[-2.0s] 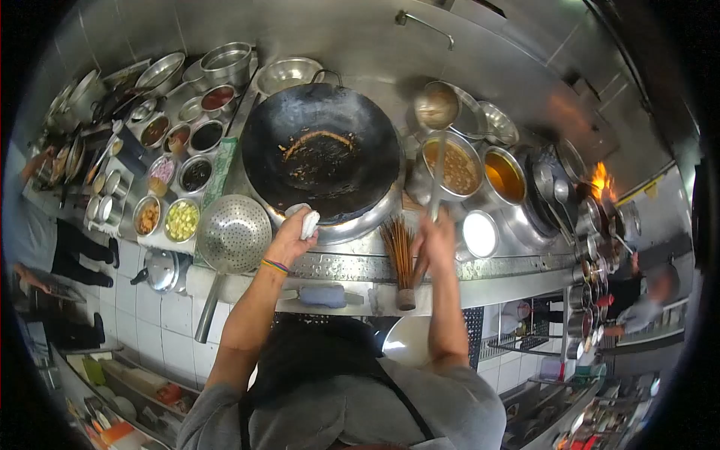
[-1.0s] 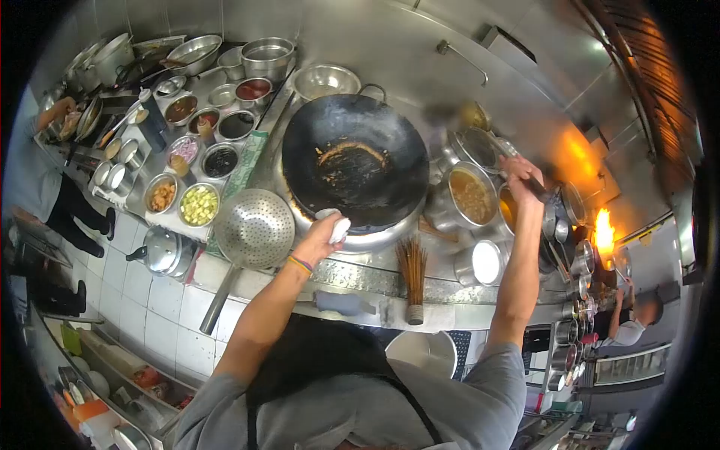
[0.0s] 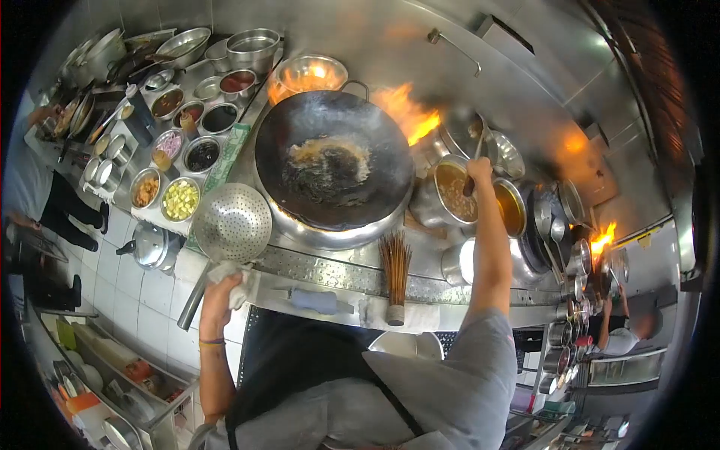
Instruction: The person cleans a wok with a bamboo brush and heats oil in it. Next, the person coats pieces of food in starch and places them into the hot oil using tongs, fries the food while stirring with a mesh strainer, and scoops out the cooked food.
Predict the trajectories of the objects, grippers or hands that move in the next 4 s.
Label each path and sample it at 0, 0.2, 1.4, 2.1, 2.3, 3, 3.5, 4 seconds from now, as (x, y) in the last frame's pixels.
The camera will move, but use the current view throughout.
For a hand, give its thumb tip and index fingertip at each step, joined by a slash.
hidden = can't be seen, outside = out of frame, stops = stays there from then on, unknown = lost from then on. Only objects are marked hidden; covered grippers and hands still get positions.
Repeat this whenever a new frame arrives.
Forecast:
long metal ladle with wooden grip: (480, 146) (481, 154) (341, 212) (283, 221) (289, 213) (284, 217) stops
bamboo wok brush: (395, 276) (395, 276) (395, 276) (413, 280) (427, 227) (340, 164) (341, 165) (341, 175)
small white cloth: (233, 286) (210, 315) hidden hidden hidden (259, 290) stops
left hand: (237, 277)/(239, 270) (213, 307)/(212, 300) (331, 254)/(335, 267) (280, 220)/(288, 237) (280, 217)/(294, 225) (271, 220)/(285, 229) stops
right hand: (471, 160)/(473, 162) (488, 146)/(489, 148) (381, 233)/(354, 231) (426, 293)/(418, 294) (422, 268)/(417, 251) (360, 194)/(360, 180) (356, 192)/(359, 178) (359, 201)/(362, 186)

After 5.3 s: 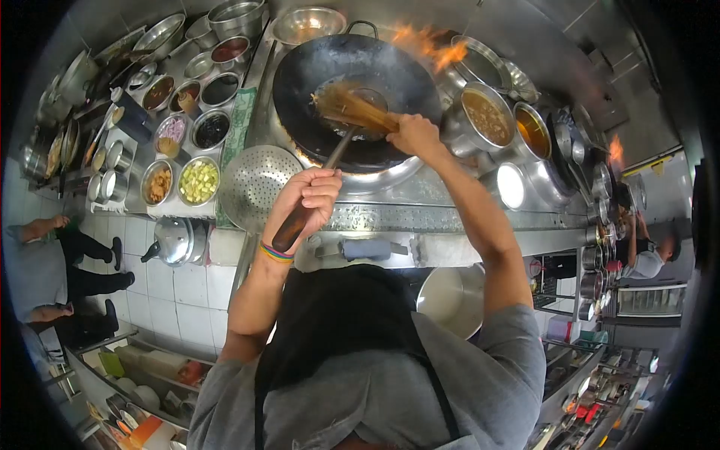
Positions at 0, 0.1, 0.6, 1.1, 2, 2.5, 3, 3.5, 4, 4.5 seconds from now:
long metal ladle with wooden grip: (335, 155) (335, 155) (303, 164) (298, 153) (365, 138) (436, 217) (459, 232) stops
bamboo wok brush: (366, 115) (384, 100) (334, 133) (407, 101) (487, 141) (520, 214) (524, 182) (328, 82) (315, 104) (351, 79)
left hand: (326, 171)/(338, 170) (324, 169)/(336, 169) (284, 201)/(282, 188) (265, 210)/(267, 197) (335, 198)/(335, 177) (426, 256)/(424, 242) (421, 210)/(424, 197) (373, 170)/(364, 169) (377, 169)/(367, 171) (383, 170)/(371, 172)
right hand: (395, 133)/(393, 115) (395, 127)/(397, 110) (375, 162)/(370, 127) (428, 128)/(431, 106) (473, 187)/(495, 178) (503, 245)/(524, 244) (512, 214)/(511, 203) (344, 110)/(351, 99) (339, 129)/(346, 113) (361, 108)/(368, 94)

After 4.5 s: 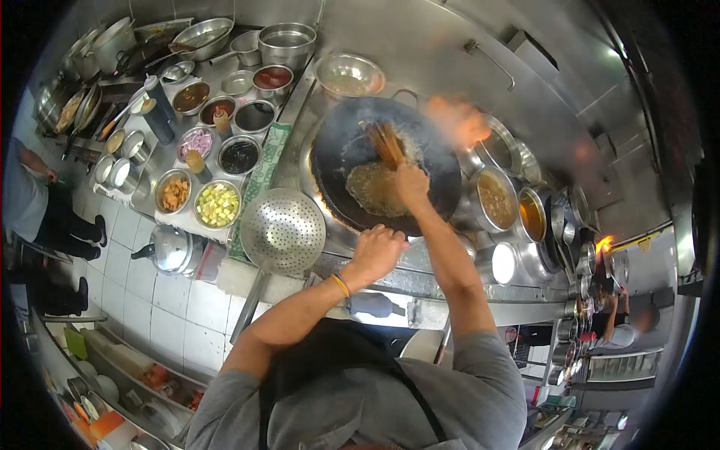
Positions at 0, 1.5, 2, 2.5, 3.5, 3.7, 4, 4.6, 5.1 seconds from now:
bamboo wok brush: (390, 150) (390, 178) (404, 196) (411, 144) (370, 153) (358, 163) (391, 154) (391, 143) (411, 88)
small white cloth: (316, 290) (316, 290) (316, 290) (316, 290) (320, 293) (316, 291) (311, 292) (252, 297) (192, 295)
left hand: (407, 245)/(396, 244) (410, 246)/(398, 245) (409, 246)/(397, 244) (409, 245)/(396, 243) (328, 306)/(310, 279) (325, 304)/(306, 283) (315, 296)/(303, 285) (231, 293)/(263, 280) (168, 293)/(196, 264)
right hand: (391, 178)/(399, 165) (407, 203)/(411, 191) (420, 220)/(428, 202) (409, 171)/(423, 160) (375, 171)/(385, 162) (367, 184)/(374, 169) (392, 177)/(401, 167) (402, 171)/(411, 154) (419, 118)/(426, 97)

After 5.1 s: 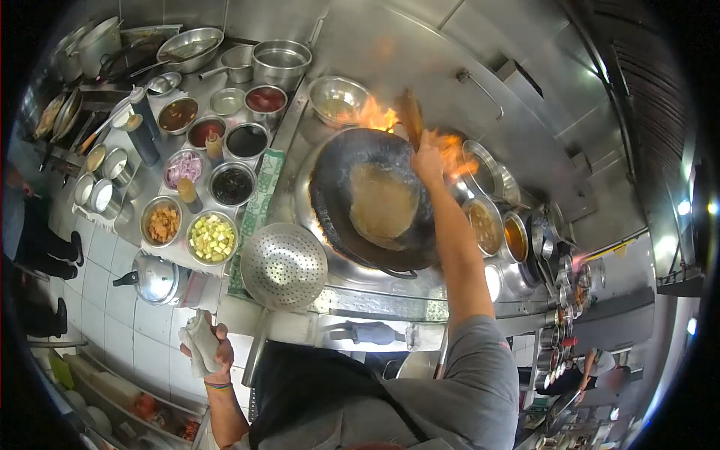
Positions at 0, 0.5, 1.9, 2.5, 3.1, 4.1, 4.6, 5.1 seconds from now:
black wok: (378, 200) (378, 200) (377, 209) (313, 144) (298, 70) (339, 68) (339, 103) (370, 211)
bamboo wok brush: (413, 121) (374, 185) (431, 307) (433, 305) (434, 304) (439, 308) (442, 310) (437, 306)
small white cloth: (201, 342) (244, 315) (354, 284) (291, 203) (288, 88) (342, 84) (332, 161) (324, 254)
left hand: (178, 344)/(205, 311) (231, 313)/(266, 301) (357, 269)/(357, 275) (299, 187)/(302, 198) (289, 80)/(292, 87) (353, 95)/(347, 85) (337, 164)/(339, 139) (325, 275)/(330, 245)
right hand: (419, 153)/(426, 131) (378, 213)/(387, 187) (424, 337)/(439, 318) (426, 335)/(441, 318) (424, 334)/(441, 317) (427, 336)/(434, 323) (424, 336)/(440, 322) (429, 337)/(444, 321)

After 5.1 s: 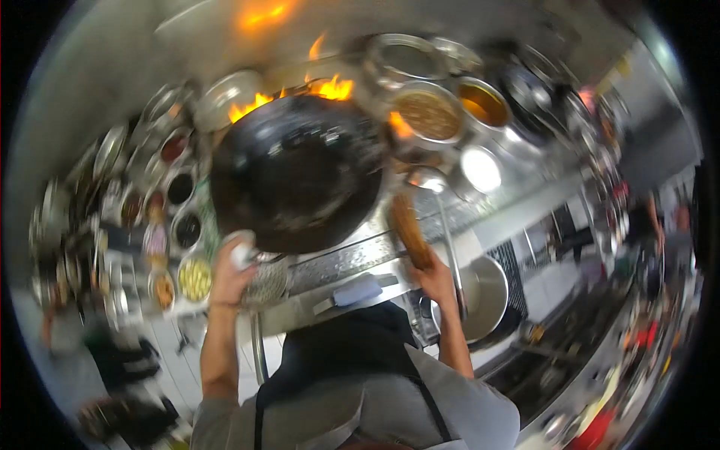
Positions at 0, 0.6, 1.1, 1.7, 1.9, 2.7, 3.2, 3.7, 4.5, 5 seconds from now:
black wok: (297, 174) (287, 165) (282, 163) (286, 162) (288, 158) (287, 161) (286, 159) (285, 161) (288, 158) (292, 160)
bamboo wok brush: (411, 233) (333, 30) (303, 130) (328, 117) (300, 148) (301, 160) (294, 192) (280, 190) (388, 91) (412, 228)
small white cloth: (242, 252) (272, 246) (264, 246) (273, 240) (271, 240) (271, 241) (272, 240) (267, 243) (270, 244) (284, 249)
left hand: (255, 268)/(245, 240) (296, 222)/(304, 225) stops
right hand: (417, 271)/(429, 244) (315, 81)/(341, 47) (326, 151)/(322, 122) (348, 139)/(350, 111) (315, 170)/(320, 149) (320, 174)/(317, 149) (327, 200)/(327, 175) (314, 196)/(310, 173) (398, 125)/(405, 97) (425, 257)/(435, 237)

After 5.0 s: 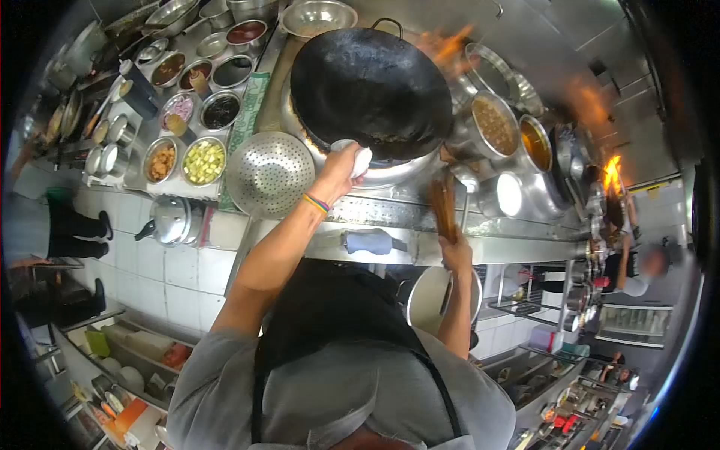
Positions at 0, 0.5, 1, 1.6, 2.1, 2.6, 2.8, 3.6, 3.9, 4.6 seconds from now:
black wok: (371, 94) (373, 98) (378, 99) (373, 99) (378, 135) (373, 95) stops
long metal ladle with wooden grip: (465, 219) (465, 219) (463, 231) (463, 229) (462, 233) (485, 239) (521, 227) (525, 161) (538, 156) (468, 131)
small white cloth: (357, 159) (352, 166) (317, 227) (340, 248) stops
left hand: (359, 143)/(365, 153) (350, 143)/(354, 159) (324, 234)/(308, 217) (396, 162)/(385, 153) (438, 167)/(410, 175) (396, 156)/(381, 163) stops
right hand: (443, 238)/(456, 226) (449, 241)/(460, 234) (443, 274)/(458, 270) (447, 270)/(454, 270) (443, 274)/(448, 276) (456, 281)/(455, 287) (485, 262)/(481, 268) (539, 164)/(542, 167) (556, 163)/(542, 161) (479, 154)/(481, 160)

